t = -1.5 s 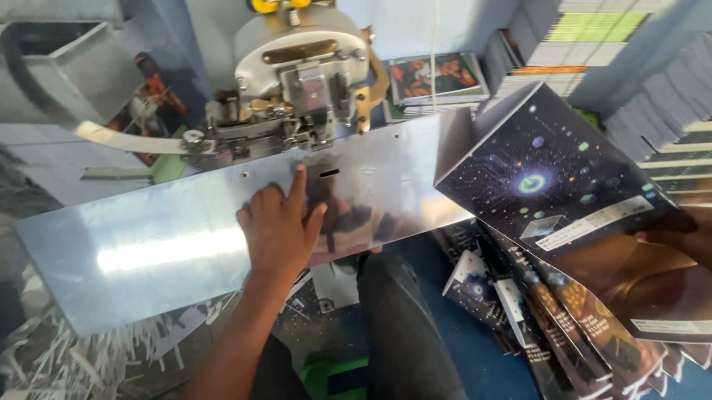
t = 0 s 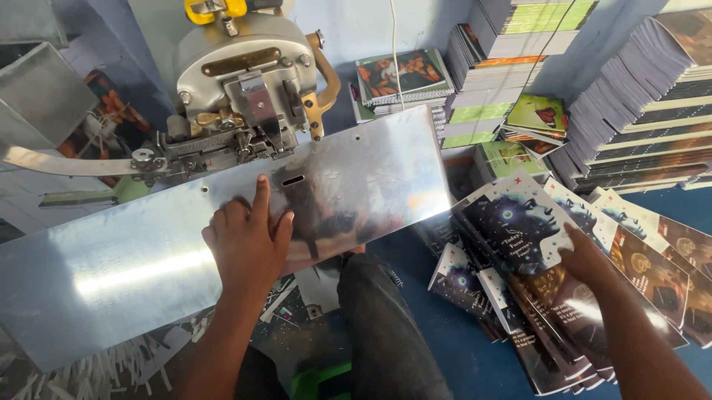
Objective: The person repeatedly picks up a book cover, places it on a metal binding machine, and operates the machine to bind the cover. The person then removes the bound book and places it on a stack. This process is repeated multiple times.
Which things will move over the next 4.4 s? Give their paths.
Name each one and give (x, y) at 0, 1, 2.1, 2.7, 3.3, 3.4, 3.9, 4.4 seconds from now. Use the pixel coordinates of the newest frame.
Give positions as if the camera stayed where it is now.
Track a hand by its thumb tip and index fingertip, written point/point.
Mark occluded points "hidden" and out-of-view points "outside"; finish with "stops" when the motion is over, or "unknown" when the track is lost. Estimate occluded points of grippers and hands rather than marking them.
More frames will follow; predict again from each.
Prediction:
left hand: (289, 217)/(263, 180) (268, 238)/(250, 200) (31, 381)/outside outside outside outside outside outside
right hand: (556, 246)/(565, 218) (397, 165)/(394, 126) (90, 259)/(56, 224) (68, 265)/(41, 226) (70, 262)/(43, 224) (73, 260)/(48, 220) outside outside

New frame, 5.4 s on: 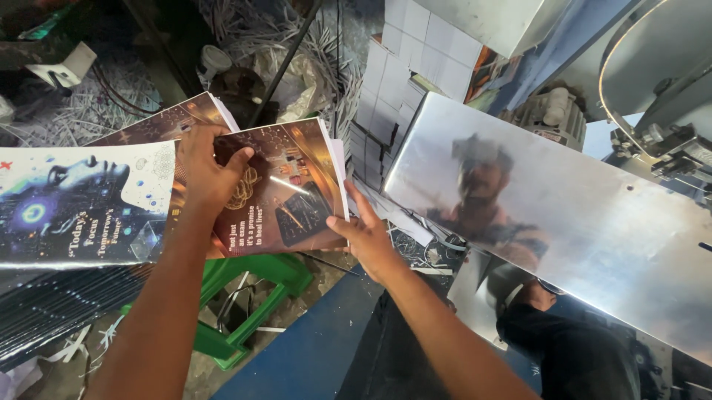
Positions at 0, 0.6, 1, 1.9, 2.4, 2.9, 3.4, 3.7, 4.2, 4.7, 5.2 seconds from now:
glossy blue and brown double-cover notebook: (172, 202) (176, 201) (240, 178) (288, 177) (288, 177) (282, 148) (265, 93) (261, 73) (283, 85) (399, 90) (476, 131)
left hand: (251, 153)/(227, 136) (250, 143)/(223, 123) (241, 144)/(219, 124) (151, 159)/(112, 139) (107, 223)/(99, 215) (65, 211)/(48, 194) (8, 107)/outside outside (21, 19)/outside outside (304, 37)/(309, 18)
right hand: (330, 224)/(348, 182) (338, 209)/(332, 200) (413, 179)/(408, 177) (464, 173)/(454, 166) (460, 166)/(454, 160) (468, 142)/(458, 143) (504, 111)/(490, 105) (514, 101)/(518, 119) (520, 142)/(502, 141) (581, 172)/(560, 161) (644, 182)/(623, 198)

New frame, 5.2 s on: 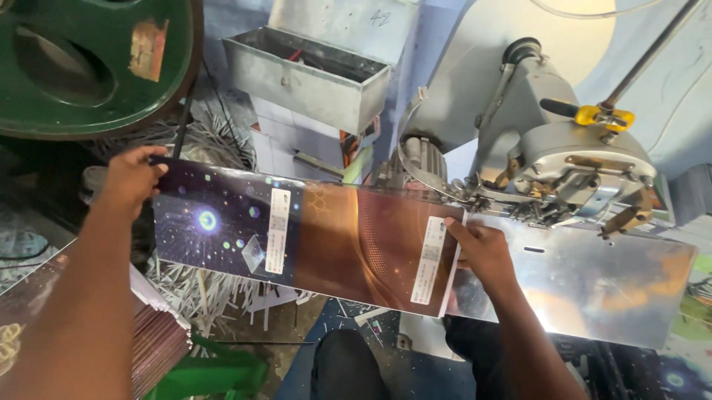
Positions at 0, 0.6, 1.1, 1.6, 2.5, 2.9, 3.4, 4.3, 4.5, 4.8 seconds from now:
glossy blue and brown double-cover notebook: (300, 236) (350, 245) (376, 255) (398, 256) (405, 261) (403, 260) (404, 257) (443, 268) (452, 272) (455, 273)
left hand: (167, 170)/(168, 153) (227, 180)/(228, 161) (253, 188)/(253, 170) (271, 190)/(273, 173) (278, 191)/(280, 174) (276, 192)/(278, 176) (276, 194)/(276, 176) (312, 204)/(314, 188) (320, 206)/(322, 189) (323, 206)/(324, 187)
right hand: (450, 221)/(450, 232) (508, 231)/(507, 240) (538, 240)/(539, 251) (553, 248)/(569, 223) (565, 254)/(574, 227) (559, 252)/(569, 225) (562, 254)/(576, 227) (600, 260)/(613, 236) (610, 263)/(620, 236) (615, 266)/(625, 238)

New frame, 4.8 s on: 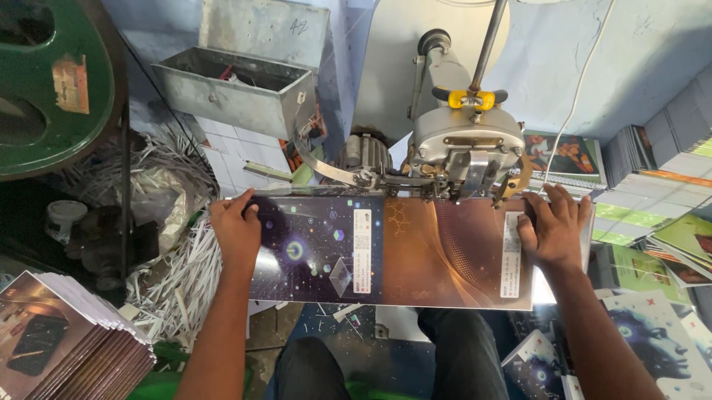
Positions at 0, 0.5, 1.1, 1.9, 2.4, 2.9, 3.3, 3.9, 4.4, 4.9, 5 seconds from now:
glossy blue and brown double-cover notebook: (384, 251) (386, 253) (405, 251) (431, 252) (469, 254) (472, 253) (504, 255) (528, 255) (532, 254) (579, 256) (582, 257)
left hand: (256, 209)/(253, 191) (258, 209)/(255, 191) (275, 208)/(271, 191) (298, 209)/(281, 193) (329, 229)/(331, 212) (333, 227)/(336, 212) (366, 226)/(369, 214) (387, 229)/(391, 218) (391, 228)/(396, 217) (430, 236)/(439, 217) (432, 236)/(442, 217)
right hand: (522, 222)/(530, 195) (527, 221)/(535, 196) (477, 214)/(483, 197) (501, 210)/(508, 203) (487, 211)/(499, 208) (491, 211)/(501, 201) (472, 216)/(478, 193) (496, 217)/(508, 206) (491, 215)/(496, 197) (467, 224)/(478, 194) (470, 223)/(482, 196)

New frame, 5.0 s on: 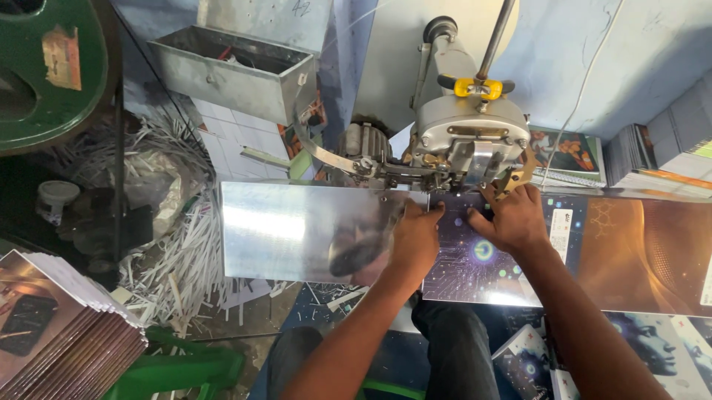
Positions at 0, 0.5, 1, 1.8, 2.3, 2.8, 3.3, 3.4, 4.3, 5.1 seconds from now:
glossy blue and brown double-cover notebook: (581, 251) (588, 249) (591, 250) (657, 319) outside outside outside outside outside outside
left hand: (432, 225)/(443, 207) (438, 225)/(446, 204) (441, 224)/(450, 201) (447, 237)/(453, 207) (452, 239)/(459, 207) (450, 238)/(456, 208) (451, 237)/(456, 208) (452, 237)/(458, 208) (447, 241)/(455, 207) (414, 236)/(407, 232)
right hand: (471, 214)/(483, 188) (480, 212)/(491, 201) (591, 243)/(564, 188) (687, 325)/(690, 313) outside outside outside outside (688, 298)/outside (487, 239)/(488, 208)

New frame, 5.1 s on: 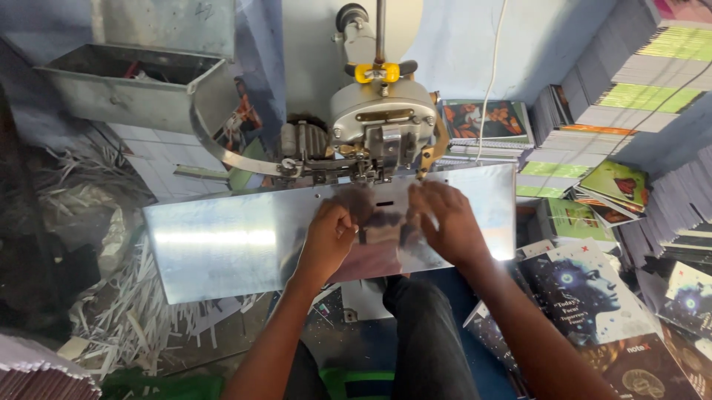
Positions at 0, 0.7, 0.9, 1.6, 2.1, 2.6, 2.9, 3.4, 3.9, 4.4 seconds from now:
left hand: (353, 227)/(344, 225) (241, 259)/(235, 247) (212, 269)/(201, 249) (59, 369)/(13, 347) outside outside outside outside/(44, 396) outside (8, 387)/outside
right hand: (421, 216)/(416, 187) (281, 224)/(263, 197) (247, 230)/(236, 193) (235, 231)/(233, 194) (235, 230)/(235, 194) (234, 228)/(233, 189) (180, 278)/(167, 250) (82, 363)/(86, 360) (96, 362)/(97, 346) (110, 360)/(109, 345)

